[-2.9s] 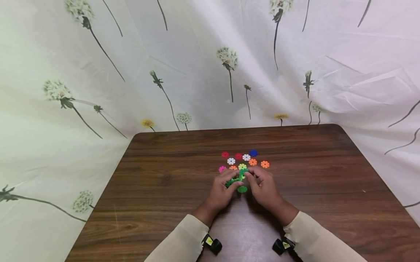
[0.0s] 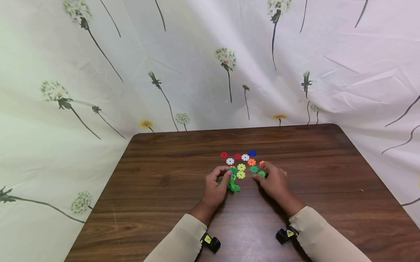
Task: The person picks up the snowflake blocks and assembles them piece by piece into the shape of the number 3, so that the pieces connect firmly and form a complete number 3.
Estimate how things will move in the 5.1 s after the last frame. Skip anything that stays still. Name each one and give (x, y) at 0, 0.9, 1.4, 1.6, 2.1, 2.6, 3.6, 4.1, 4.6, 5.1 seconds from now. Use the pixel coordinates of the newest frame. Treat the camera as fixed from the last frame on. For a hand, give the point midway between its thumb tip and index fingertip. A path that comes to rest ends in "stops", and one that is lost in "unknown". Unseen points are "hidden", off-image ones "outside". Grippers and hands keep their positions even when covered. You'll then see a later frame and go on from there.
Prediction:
green snowflake block assembly: (232, 182) (234, 182) (235, 182) (235, 182) (236, 182) (236, 183) (234, 180) (232, 179) (229, 178) (221, 180)
dark green snowflake block: (234, 170) (236, 170) (238, 172) (237, 173) (237, 173) (238, 175) (232, 174) (229, 174) (225, 174) hidden
light green snowflake block: (262, 174) (249, 168) (247, 169) (246, 170) (245, 171) (244, 173) (240, 173) (236, 172) (232, 171) (222, 173)
right hand: (248, 173) (238, 167) (236, 168) (235, 169) (236, 171) (235, 172) (234, 171) (237, 170) (237, 168) (231, 173)

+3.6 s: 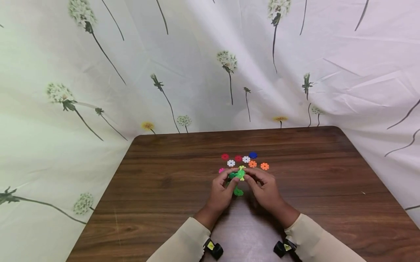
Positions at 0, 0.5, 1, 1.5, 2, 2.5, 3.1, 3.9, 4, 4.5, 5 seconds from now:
green snowflake block assembly: (235, 181) (233, 180) (230, 180) (222, 181) (221, 181) (221, 181) (223, 180) (226, 181) stops
light green snowflake block: (241, 174) (237, 173) (233, 172) (224, 174) (223, 174) (222, 173) (224, 174) (228, 176) stops
dark green snowflake block: hidden hidden hidden (231, 186) (231, 186) (231, 186) (236, 182) (238, 173) stops
left hand: (231, 173) (230, 173) (226, 171) (217, 174) (215, 173) (214, 173) (216, 174) (220, 176) stops
right hand: (236, 173) (238, 171) (238, 170) (232, 174) (223, 185) (222, 186) (227, 183) (231, 173) (231, 173) (230, 173) (227, 174)

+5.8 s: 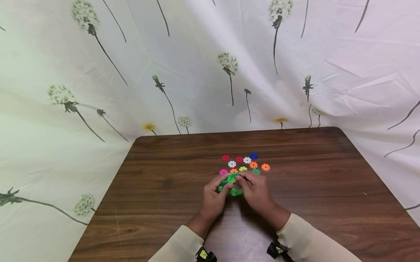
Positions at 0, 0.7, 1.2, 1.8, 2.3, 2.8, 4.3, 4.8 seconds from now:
green snowflake block assembly: (228, 183) (224, 179) (224, 178) (217, 179) (212, 178) (211, 179) (219, 179) (221, 179)
dark green snowflake block: (234, 175) (228, 170) (230, 169) (221, 170) (216, 170) (215, 172) (222, 170) (225, 172)
medium green snowflake block: hidden hidden hidden (223, 188) (223, 188) (223, 188) (234, 172) (235, 171)
left hand: (224, 179) (217, 173) (217, 174) (213, 173) (208, 172) (205, 172) (213, 171) (216, 173)
right hand: (226, 177) (225, 191) (224, 192) (222, 192) (228, 181) (217, 185) (224, 172) (225, 170)

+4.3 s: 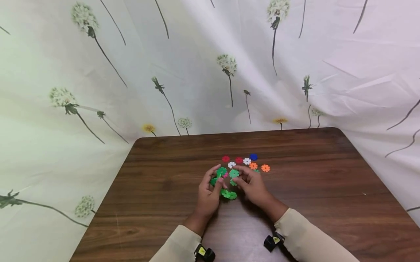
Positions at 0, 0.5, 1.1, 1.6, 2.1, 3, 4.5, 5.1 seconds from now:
medium green snowflake block: (234, 173) (235, 172) (234, 174) (234, 175) (229, 174) (224, 170) stops
right hand: (224, 173) (225, 171) (224, 173) (223, 175) (222, 171) (239, 168) (247, 173) (247, 173)

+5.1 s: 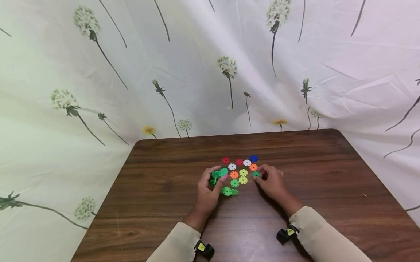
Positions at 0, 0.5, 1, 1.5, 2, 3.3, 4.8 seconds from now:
green snowflake block assembly: (219, 179) (219, 180) (220, 180) (223, 180) (226, 181) (228, 185) (220, 181)
medium green snowflake block: (224, 172) (225, 173) (226, 173) (229, 175) (232, 178) (235, 180) hidden
dark green snowflake block: (256, 175) (251, 170) (247, 171) (244, 173) (240, 174) (240, 177) (228, 172)
left hand: (215, 171) (217, 173) (218, 174) (221, 176) (223, 177) (227, 180) (217, 174)
right hand: (247, 174) (241, 169) (238, 171) (236, 174) (233, 176) (231, 180) (226, 181)

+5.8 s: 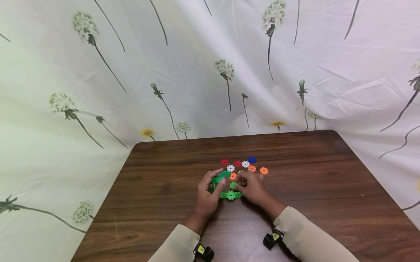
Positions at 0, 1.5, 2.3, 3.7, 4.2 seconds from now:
light green snowflake block: (234, 185) (234, 173) (234, 174) (236, 169) (236, 169)
right hand: (225, 186) (224, 172) (223, 173) (227, 169) (227, 169)

